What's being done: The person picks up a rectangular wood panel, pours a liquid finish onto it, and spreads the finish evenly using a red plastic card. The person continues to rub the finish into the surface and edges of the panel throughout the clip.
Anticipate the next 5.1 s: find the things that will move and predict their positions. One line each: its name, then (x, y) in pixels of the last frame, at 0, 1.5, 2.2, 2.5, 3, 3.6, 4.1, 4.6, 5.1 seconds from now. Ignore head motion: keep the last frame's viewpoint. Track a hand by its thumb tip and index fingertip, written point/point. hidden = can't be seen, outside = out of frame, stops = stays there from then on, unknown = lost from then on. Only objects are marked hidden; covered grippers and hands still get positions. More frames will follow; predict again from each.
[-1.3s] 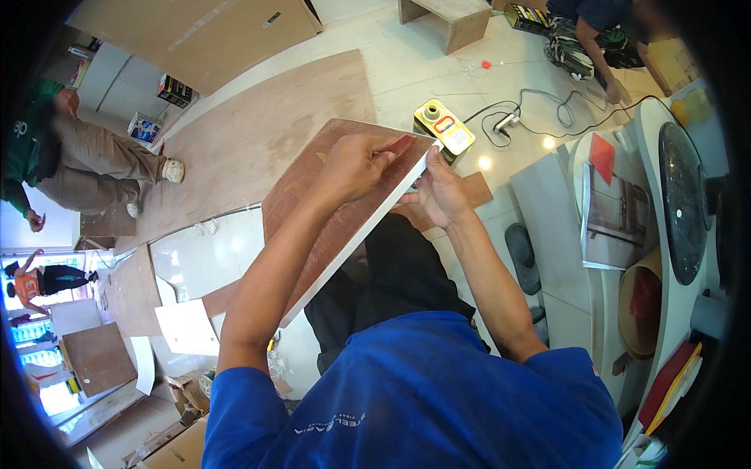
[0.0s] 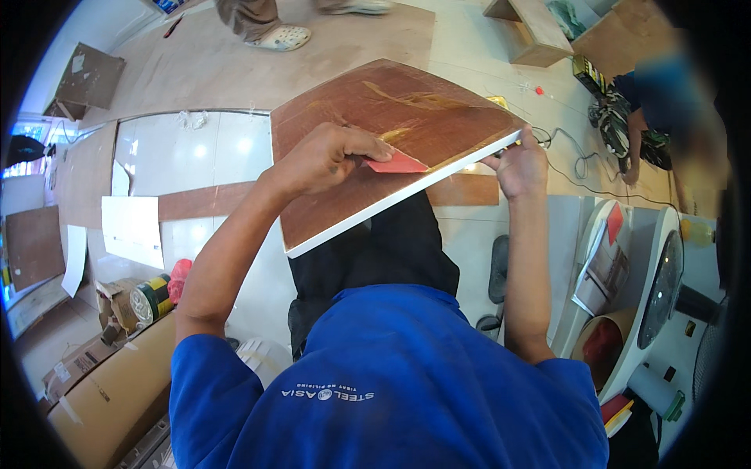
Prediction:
brown wood panel with white edges: (381, 141) (378, 131) (380, 135) (376, 141) (376, 140) (381, 137) (390, 139) (405, 139) (391, 140)
red plastic card: (397, 162) (282, 217) (293, 140) (295, 161) (291, 195) (291, 205) (319, 190) (366, 174) (333, 159)
left hand: (344, 166)/(385, 156) (254, 219)/(274, 208) (288, 137)/(296, 127) (288, 161)/(298, 145) (283, 192)/(293, 182) (284, 197)/(288, 185) (311, 173)/(312, 155) (390, 157)/(365, 159) (320, 164)/(308, 155)

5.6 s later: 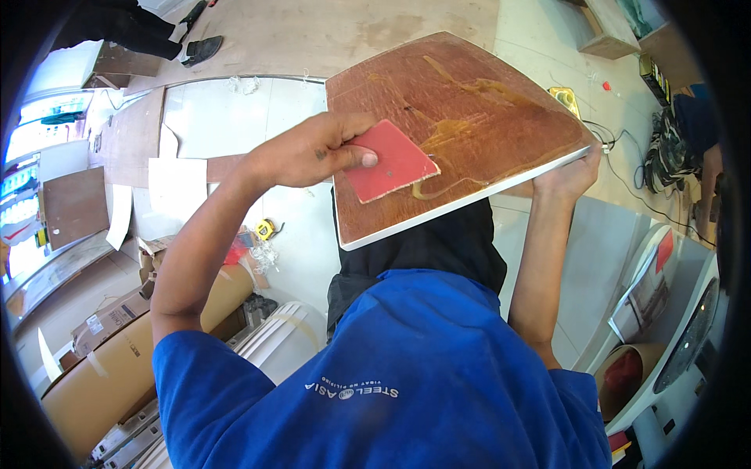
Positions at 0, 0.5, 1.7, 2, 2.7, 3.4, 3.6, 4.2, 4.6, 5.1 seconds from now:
brown wood panel with white edges: (442, 127) (439, 122) (441, 116) (442, 112) (452, 109) (451, 108) (452, 103) (446, 112) (449, 126) (450, 123)
red plastic card: (388, 162) (385, 157) (458, 121) (472, 138) (392, 50) (471, 132) (470, 124) (443, 121) (388, 75) (374, 56)
left hand: (381, 156)/(378, 147) (379, 148)/(382, 141) (451, 104)/(450, 106) (468, 124)/(463, 124) (391, 41)/(385, 35) (472, 120)/(459, 119) (475, 112)/(460, 114) (438, 108)/(434, 108) (386, 68)/(384, 68) (373, 49)/(370, 47)
right hand: (598, 144)/(575, 113) (608, 124)/(587, 97) (605, 116)/(587, 92) (601, 116)/(583, 91) (601, 119)/(586, 94) (603, 116)/(587, 85) (606, 112)/(589, 82) (605, 119)/(588, 90) (604, 133)/(588, 105) (602, 151)/(589, 123)

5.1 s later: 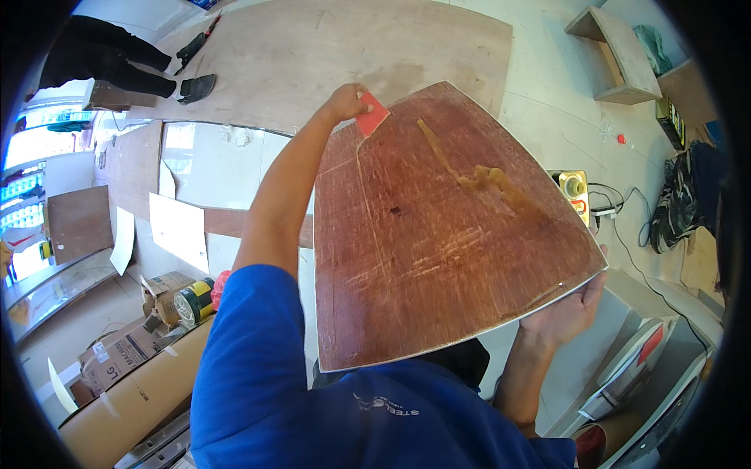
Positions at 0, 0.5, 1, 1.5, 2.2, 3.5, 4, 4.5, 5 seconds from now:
brown wood panel with white edges: (440, 229) (437, 232) (431, 232) (428, 229) (452, 230) (470, 246) (468, 258) (464, 261) (470, 266)
red plastic card: (370, 114) (360, 124) (326, 143) (316, 154) (398, 120) (466, 119) (484, 144) (510, 174) (531, 206)
left hand: (368, 107)/(366, 103) (358, 128)/(360, 124) (326, 133)/(322, 138) (312, 142)/(311, 144) (411, 96)/(407, 98) (464, 121)/(466, 116) (481, 148)/(480, 142) (505, 181)/(497, 176) (525, 218)/(517, 212)
right hand: (601, 274)/(595, 236) (587, 275)/(582, 240) (576, 297)/(571, 262) (565, 307)/(563, 273) (562, 302)/(565, 269) (561, 295)/(566, 266) (564, 287)/(568, 260) (567, 284)/(563, 246) (572, 282)/(564, 238)

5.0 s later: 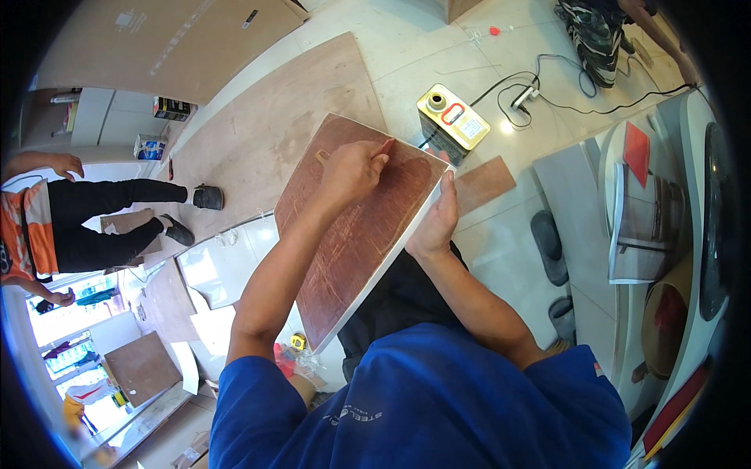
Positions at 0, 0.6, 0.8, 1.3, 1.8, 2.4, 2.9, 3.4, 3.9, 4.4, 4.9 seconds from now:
red plastic card: (384, 148) (410, 160) (415, 160) (407, 178) (397, 164) (356, 181) (354, 213) (382, 202) (410, 160) (412, 156) (415, 156)
left hand: (384, 159)/(379, 161) (410, 170)/(405, 171) (412, 174)/(411, 168) (376, 194)/(398, 177) (360, 176)/(382, 162) (345, 190)/(356, 164) (341, 211)/(344, 195) (371, 195)/(379, 179) (399, 155)/(408, 136) (402, 148)/(407, 128) (403, 148)/(409, 132)
right hand: (453, 170)/(431, 146) (459, 167)/(429, 141) (462, 164)/(426, 137) (465, 158)/(424, 133) (468, 156)/(432, 132) (472, 157)/(435, 135) (472, 153)/(435, 134) (472, 154)/(432, 132) (473, 160)/(437, 137) (471, 157)/(428, 134) (475, 156)/(424, 130)

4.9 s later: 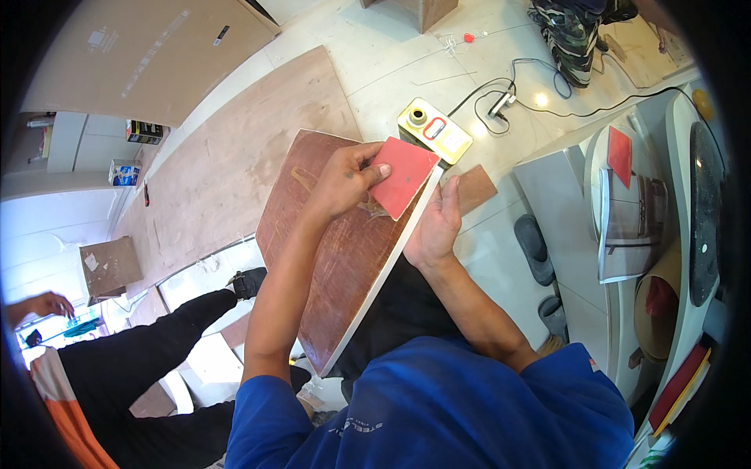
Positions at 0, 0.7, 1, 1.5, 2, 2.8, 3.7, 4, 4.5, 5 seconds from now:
red plastic card: (401, 176) (398, 179) (362, 183) (295, 188) (350, 208) (278, 188) (303, 200) (336, 235) (273, 201) (293, 181)
left hand: (389, 168)/(393, 151) (382, 167)/(386, 157) (350, 177)/(349, 168) (288, 189)/(284, 185) (331, 206)/(328, 197) (272, 188)/(268, 190) (290, 203)/(290, 201) (322, 231)/(322, 223) (266, 198)/(262, 194) (285, 179)/(280, 178)
right hand: (464, 174)/(409, 149) (460, 173)/(409, 147) (463, 176)/(424, 154) (475, 188)/(432, 166) (478, 185)/(431, 168) stops

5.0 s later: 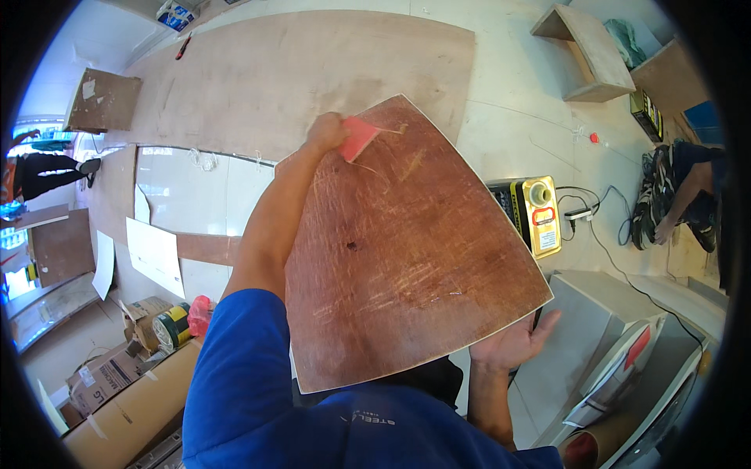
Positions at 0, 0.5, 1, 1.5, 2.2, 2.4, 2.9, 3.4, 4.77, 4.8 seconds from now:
red plastic card: (356, 137) (425, 151) (392, 111) (324, 146) (340, 144) (335, 143) (307, 159) (327, 185) (279, 159) (278, 155)
left hand: (349, 131)/(343, 125) (416, 139)/(410, 132) (385, 106)/(375, 101) (310, 140)/(305, 143) (331, 134)/(323, 134) (330, 140)/(326, 138) (293, 152)/(291, 154) (313, 179)/(310, 173) (271, 157)/(268, 157) (270, 152)/(268, 153)

